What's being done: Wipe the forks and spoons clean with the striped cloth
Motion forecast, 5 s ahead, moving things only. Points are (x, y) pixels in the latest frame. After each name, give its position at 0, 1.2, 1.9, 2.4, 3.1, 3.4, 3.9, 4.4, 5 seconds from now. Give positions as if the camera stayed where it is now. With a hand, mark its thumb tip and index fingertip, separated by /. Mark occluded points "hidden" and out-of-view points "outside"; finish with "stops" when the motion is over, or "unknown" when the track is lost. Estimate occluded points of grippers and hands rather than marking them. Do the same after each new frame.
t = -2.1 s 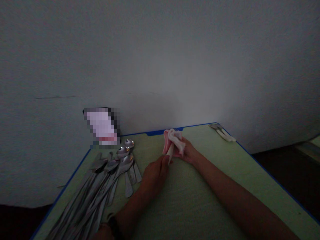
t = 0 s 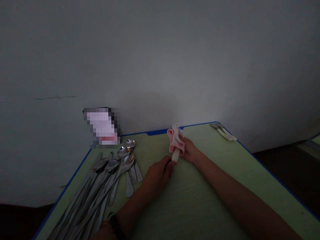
pink and white striped cloth: (175, 140) (172, 144) (172, 142) (170, 151) (183, 168) (194, 163) (194, 158) (191, 146) (178, 155)
white-handled fork: (175, 155) (171, 159) (173, 155) (163, 151) (167, 161) (176, 157) (174, 154) (163, 118) (159, 124)
left hand: (174, 164)/(174, 170) (174, 164)/(170, 171) (175, 163)/(172, 169) (154, 152)/(155, 153) (164, 155)/(168, 166) (163, 154)/(166, 164) (163, 150)/(164, 165) (143, 109)/(151, 125) (152, 132)/(153, 111)
right hand: (176, 133)/(175, 136) (172, 137)/(172, 137) (175, 133)/(170, 138) (167, 141)/(165, 141) (173, 164)/(179, 167) (187, 160)/(187, 164) (184, 152)/(186, 153) (180, 120)/(177, 137) (165, 133)/(171, 148)

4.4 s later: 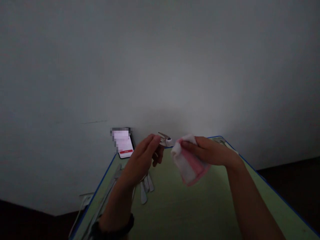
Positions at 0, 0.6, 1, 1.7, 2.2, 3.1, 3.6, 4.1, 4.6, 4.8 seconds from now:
pink and white striped cloth: (190, 162) (182, 168) (189, 176) (181, 155) (182, 168) (181, 166) (184, 169) (186, 170) (185, 171) (188, 169)
white-handled fork: (173, 143) (170, 147) (171, 153) (167, 147) (165, 148) (167, 145) (168, 149) (170, 150) stops
left hand: (161, 139)/(165, 147) (166, 152)/(166, 138) (171, 160)/(171, 147) (165, 153)/(163, 141) (164, 153)/(162, 140) (166, 143)/(164, 150) (162, 146)/(163, 151) (170, 153)/(167, 162) (170, 150)/(169, 158) (161, 148)/(162, 154)
right hand: (183, 146)/(181, 155) (174, 153)/(178, 163) (174, 161)/(176, 163) (176, 141)/(177, 136) (174, 160)/(178, 161) (170, 155)/(176, 157) (173, 160)/(177, 162) (173, 158)/(177, 163) (172, 161)/(178, 164) (177, 160)/(179, 161)

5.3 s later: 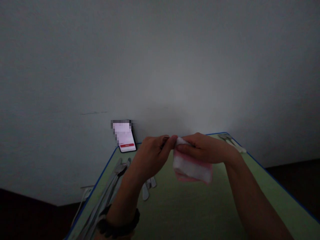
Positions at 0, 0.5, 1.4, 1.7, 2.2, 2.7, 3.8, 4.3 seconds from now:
pink and white striped cloth: (192, 164) (195, 164) (191, 150) (187, 154) (185, 157) (193, 155) (195, 164) (188, 153)
white-handled fork: (175, 141) (175, 141) (176, 141) (173, 142) (173, 141) (174, 139) (175, 144) (170, 132)
left hand: (177, 140)/(176, 149) (181, 142)/(178, 151) (167, 138)/(163, 159) (168, 145)/(167, 151) (175, 146)/(172, 158) (159, 139)/(162, 138) (168, 147)/(169, 136) (165, 131)/(170, 130)
right hand: (179, 150)/(185, 156) (181, 151)/(189, 156) (186, 148)/(179, 144) (179, 149)/(180, 150) (176, 149)/(180, 152) (185, 147)/(185, 148) (183, 151)/(184, 157) (182, 138)/(182, 146)

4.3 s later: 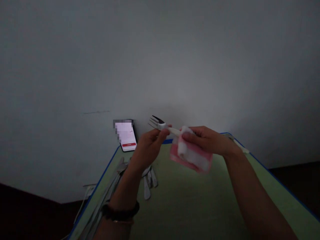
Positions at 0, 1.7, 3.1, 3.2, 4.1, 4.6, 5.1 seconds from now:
pink and white striped cloth: (190, 152) (179, 126) (174, 125) (178, 123) (185, 139) (182, 135) (186, 150)
white-handled fork: (173, 131) hidden hidden hidden (175, 141) (172, 138) (169, 134)
left hand: (167, 130)/(172, 129) (183, 141)/(181, 152) (174, 149)/(176, 149) (178, 146)/(179, 150) (176, 145)/(174, 149) (173, 144)/(171, 146) (165, 140)/(163, 145)
right hand: (185, 137)/(184, 145) (187, 119)/(176, 128) (180, 123)/(175, 122) (184, 120)/(178, 120) (183, 138)/(181, 135) (183, 130)/(180, 133) (185, 144)/(188, 148)

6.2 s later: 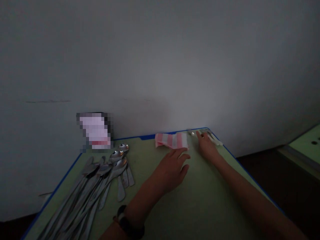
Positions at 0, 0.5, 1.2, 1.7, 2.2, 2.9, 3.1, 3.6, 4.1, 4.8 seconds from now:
pink and white striped cloth: (171, 140) (171, 140) (171, 140) (171, 140) (171, 140) (171, 140) (171, 140) (171, 140) (156, 149) (161, 139)
white-handled fork: (198, 135) (204, 139) (206, 136) (206, 135) (208, 140) stops
long steel spoon: (106, 183) (106, 183) (106, 183) (106, 183) hidden hidden hidden (111, 182) (108, 157) (136, 150)
left hand: (188, 166)/(192, 159) (179, 160)/(177, 149) unknown
right hand: (202, 142)/(197, 133) (207, 145)/(202, 138) (209, 142)/(204, 136) (207, 142)/(204, 135) (165, 156)/(163, 148) (152, 165)/(148, 160) (151, 165)/(148, 160) (149, 165)/(148, 158) (164, 147)/(168, 141) (165, 133)/(161, 134)

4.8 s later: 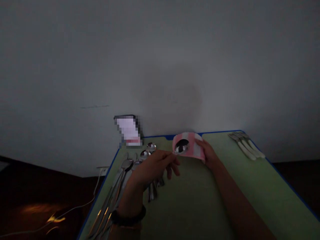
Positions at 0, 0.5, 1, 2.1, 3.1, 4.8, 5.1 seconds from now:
pink and white striped cloth: (190, 147) (188, 145) (195, 144) (195, 136) (188, 140) (193, 136) hidden
long steel spoon: (166, 159) (168, 154) (174, 152) (185, 154) (182, 157) (186, 153) (187, 154)
left hand: (176, 155)/(178, 166) (176, 151)/(176, 165) (179, 150)/(180, 160) (188, 154)/(189, 160) (185, 157)/(189, 158) (187, 155)/(189, 158) (188, 156)/(190, 162)
right hand: (194, 140)/(189, 139) (199, 134)/(185, 138) (194, 137)/(187, 137) (200, 139)/(200, 134) (201, 134)/(194, 134) (200, 135)/(197, 133) unknown

